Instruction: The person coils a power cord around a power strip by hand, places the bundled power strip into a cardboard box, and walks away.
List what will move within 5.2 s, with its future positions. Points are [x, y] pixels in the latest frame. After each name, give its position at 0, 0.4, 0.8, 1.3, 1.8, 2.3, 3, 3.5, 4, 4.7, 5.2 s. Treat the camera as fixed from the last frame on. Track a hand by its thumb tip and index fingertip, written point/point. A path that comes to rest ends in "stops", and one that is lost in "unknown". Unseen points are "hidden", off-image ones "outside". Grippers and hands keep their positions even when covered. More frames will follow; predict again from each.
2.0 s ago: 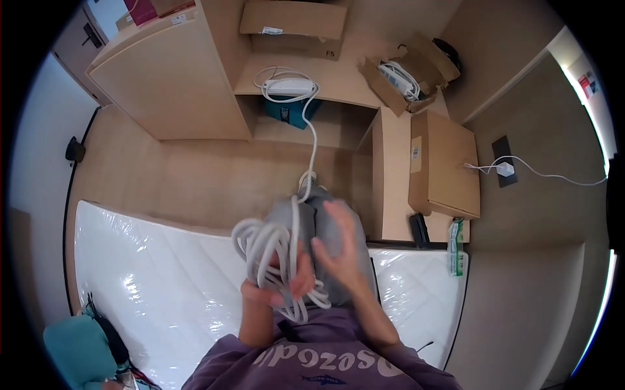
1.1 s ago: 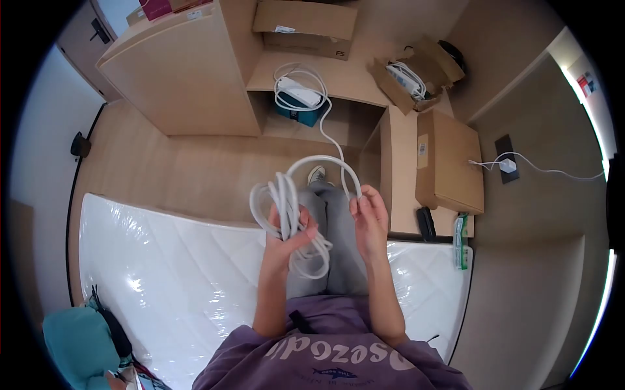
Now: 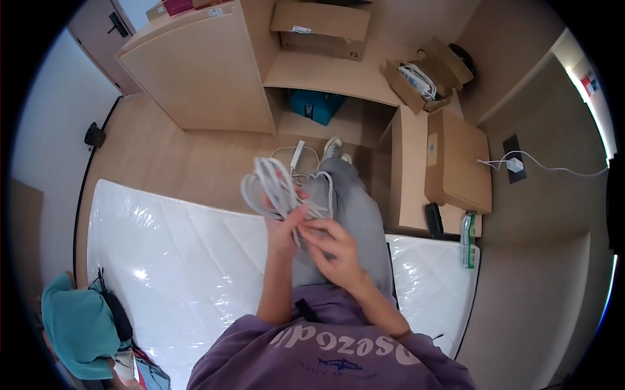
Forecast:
white power strip with long cord: [281, 193] [240, 210] [275, 227] [300, 215] [293, 219] [307, 251] [279, 205] [303, 209] [303, 198] [242, 231] [263, 223]
left hand: [304, 211]/[283, 176] [248, 227]/[216, 180] [251, 244]/[272, 184] [282, 216]/[304, 178] [291, 224]/[309, 183] [293, 277]/[353, 216] [294, 223]/[282, 177] [302, 211]/[305, 184] [309, 218]/[307, 179] [270, 231]/[205, 201] [223, 233]/[247, 170]
right hand: [310, 246]/[303, 237] [327, 232]/[317, 223] [338, 218]/[330, 201] [340, 221]/[340, 190] [322, 241]/[317, 217] [368, 215]/[357, 200] [390, 185]/[380, 197] [327, 211]/[324, 208] [310, 220]/[309, 218] [295, 231]/[294, 223] [348, 209]/[337, 204]

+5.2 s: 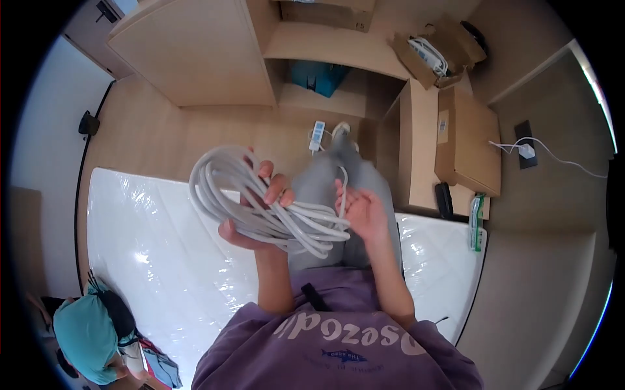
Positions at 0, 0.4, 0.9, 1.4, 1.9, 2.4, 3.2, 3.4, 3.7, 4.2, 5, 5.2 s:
white power strip with long cord: [269, 207] [297, 190] [308, 208] [296, 282] [246, 197] [264, 189] [257, 197] [253, 212] [281, 218] [294, 195] [267, 254] [261, 244]
left hand: [225, 226]/[250, 148] [270, 190]/[290, 148] [266, 201]/[326, 165] [253, 296]/[354, 265] [226, 187]/[238, 160] [221, 179]/[254, 158] [215, 209]/[235, 154] [206, 225]/[234, 151] [232, 236]/[283, 149] [257, 210]/[289, 149] [231, 266]/[288, 197] [221, 269]/[291, 164]
right hand: [359, 188]/[347, 183] [333, 135]/[324, 128] [346, 147]/[328, 150] [299, 149]/[298, 158] [378, 103]/[359, 116] [309, 243]/[286, 224] [320, 255]/[307, 235] [337, 229]/[336, 209] [341, 163]/[331, 165] [343, 96]/[330, 80] [345, 148]/[341, 151] [347, 140]/[341, 162]

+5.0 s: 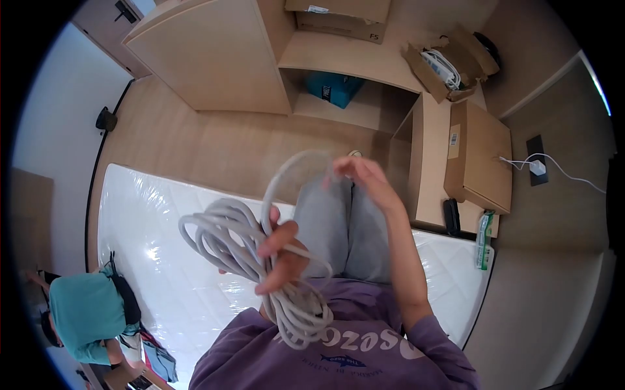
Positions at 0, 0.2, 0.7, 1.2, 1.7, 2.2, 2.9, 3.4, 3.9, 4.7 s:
white power strip with long cord: [262, 261] [259, 252] [260, 204] [320, 206] [284, 199] [271, 205] [261, 243] [322, 215] [325, 215] [375, 219]
left hand: [226, 269]/[279, 212] [218, 272]/[285, 180] [227, 218]/[231, 158] [323, 231]/[317, 174] [293, 219]/[278, 171] [293, 230]/[240, 167] [218, 228]/[234, 163] [287, 211]/[335, 173] [289, 231]/[332, 186] [337, 230]/[359, 220]
right hand: [346, 163]/[342, 166] [351, 155]/[344, 176] [403, 156]/[404, 159] [397, 158]/[383, 161] [308, 209]/[309, 201] [302, 234]/[296, 223] [360, 207]/[346, 205] [373, 197]/[368, 188] [317, 264]/[332, 253] [440, 192]/[411, 168]

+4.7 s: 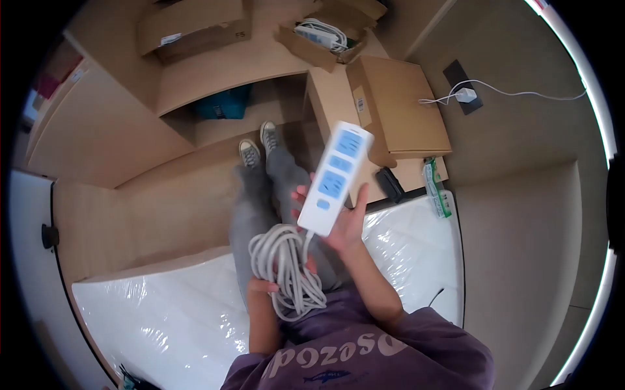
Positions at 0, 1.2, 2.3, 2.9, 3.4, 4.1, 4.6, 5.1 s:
white power strip with long cord: [308, 234] [283, 187] [331, 26] [331, 26] [331, 26] [331, 26] [331, 26] hidden
left hand: [275, 267]/[293, 241] [264, 151]/[280, 159] [275, 177]/[274, 181] [197, 263]/[195, 256] [341, 286]/[341, 280] unknown
right hand: [356, 189]/[314, 178] [270, 134]/[271, 150] [320, 131]/[318, 130] [324, 97]/[323, 95] [228, 157]/[229, 158] [223, 103]/[224, 101] [233, 89]/[239, 89] unknown

